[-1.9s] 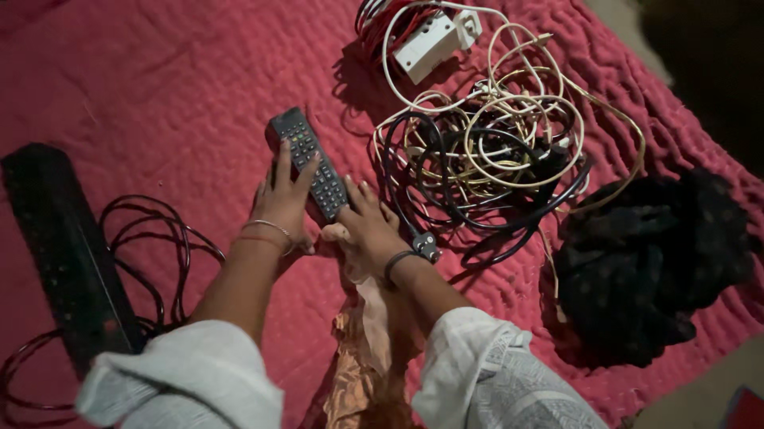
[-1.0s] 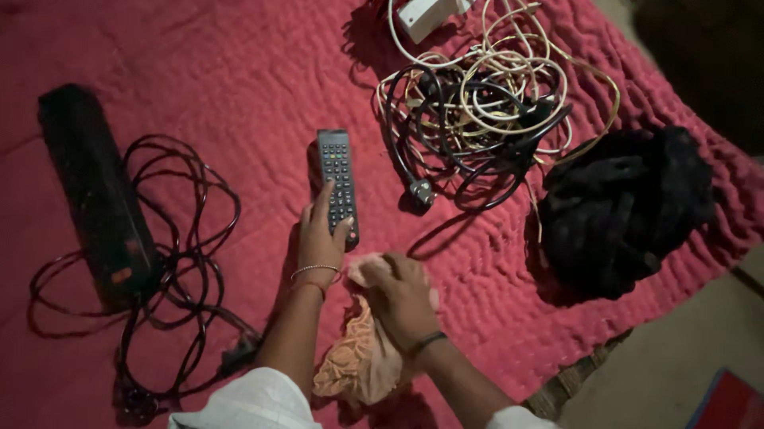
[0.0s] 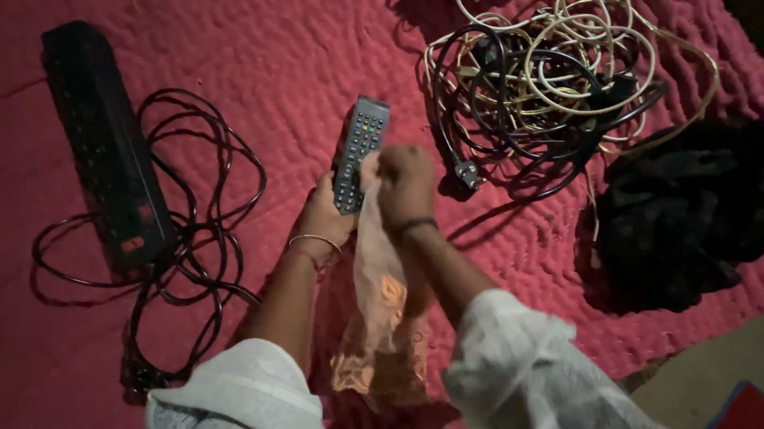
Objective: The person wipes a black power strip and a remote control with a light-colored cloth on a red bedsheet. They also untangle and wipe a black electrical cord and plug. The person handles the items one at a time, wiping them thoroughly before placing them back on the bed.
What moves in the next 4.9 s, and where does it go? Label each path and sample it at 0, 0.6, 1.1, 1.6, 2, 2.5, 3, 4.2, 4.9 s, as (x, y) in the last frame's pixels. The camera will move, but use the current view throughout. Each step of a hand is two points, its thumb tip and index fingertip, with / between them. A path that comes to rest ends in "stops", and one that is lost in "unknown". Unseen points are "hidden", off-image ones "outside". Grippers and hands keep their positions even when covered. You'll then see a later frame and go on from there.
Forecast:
black remote control: (359, 156) (346, 174) (346, 170) (344, 202) (372, 248) (344, 252) (352, 249) (359, 264) (361, 266)
light peach cloth: (380, 292) (359, 342) (352, 311) (360, 324) (367, 361) (381, 341) (370, 367) (369, 372) (389, 379)
left hand: (362, 206)/(343, 175) (322, 189)/(333, 179) (323, 202)/(327, 191) (322, 221)/(330, 207) (347, 253)/(363, 255) (332, 271)/(352, 262) (333, 249)/(358, 251) (340, 255)/(355, 268) (352, 253)/(366, 256)
right hand: (384, 170)/(379, 156) (337, 260)/(326, 230) (337, 181)/(337, 170) (351, 220)/(350, 216) (381, 289)/(387, 273) (380, 265)/(374, 240) (353, 268)/(352, 260) (372, 277)/(376, 271) (399, 303)/(394, 285)

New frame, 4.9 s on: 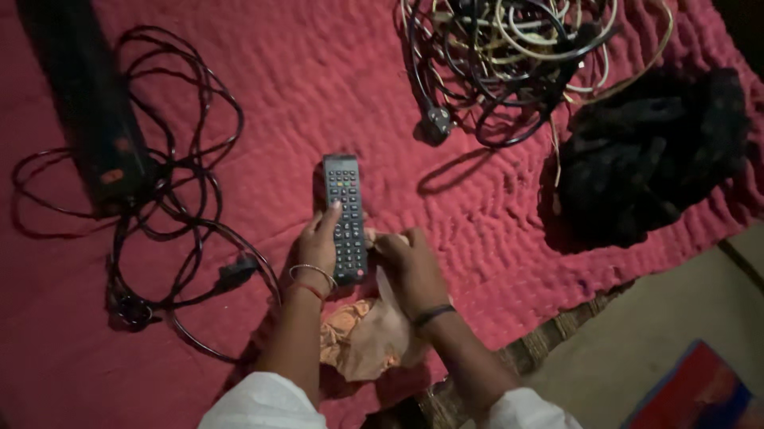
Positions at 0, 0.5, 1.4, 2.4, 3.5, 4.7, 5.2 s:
black remote control: (346, 219) (346, 190) (353, 208) (355, 210) (356, 211) (352, 212) (350, 218)
light peach cloth: (372, 328) (373, 283) (379, 281) (382, 293) (381, 288) (374, 301) (369, 297)
left hand: (337, 205)/(352, 209) (355, 208)/(339, 199) (352, 217)/(333, 177) (369, 223)/(334, 170) (361, 229)/(336, 175) stops
right hand: (384, 256)/(380, 238) (361, 171)/(370, 175) (351, 181)/(337, 165) (370, 192)/(369, 176) (353, 185)/(340, 161) (363, 198)/(360, 173) (363, 206)/(353, 177)

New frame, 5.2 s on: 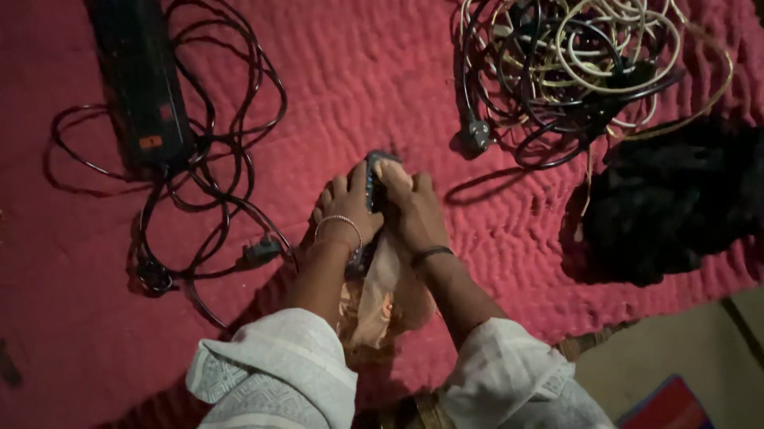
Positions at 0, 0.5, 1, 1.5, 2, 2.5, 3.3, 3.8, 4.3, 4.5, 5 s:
black remote control: (372, 205) (374, 198) (358, 200) (361, 189) (364, 206) (365, 191) (349, 208) (355, 193) (334, 220) stops
light peach cloth: (382, 286) (393, 281) (379, 294) (371, 308) (386, 282) (362, 322) (375, 306) (356, 327) (367, 311) stops
left hand: (379, 220)/(362, 161) (377, 222)/(359, 164) (381, 195)/(353, 166) (347, 166)/(366, 180) (354, 180)/(358, 183) (350, 171)/(368, 189) (337, 182)/(343, 187) (329, 167)/(376, 178) (315, 176)/(330, 183) (318, 181)/(331, 185) (317, 180)/(342, 185)
right hand: (390, 195)/(384, 166) (385, 168)/(376, 143) (401, 201)/(401, 156) (363, 198)/(363, 164) (383, 150)/(384, 125) (355, 263)/(353, 216) (371, 168)/(377, 142) (338, 267)/(335, 233) (335, 180)/(341, 146) (344, 163)/(353, 130) (337, 195)/(334, 159)

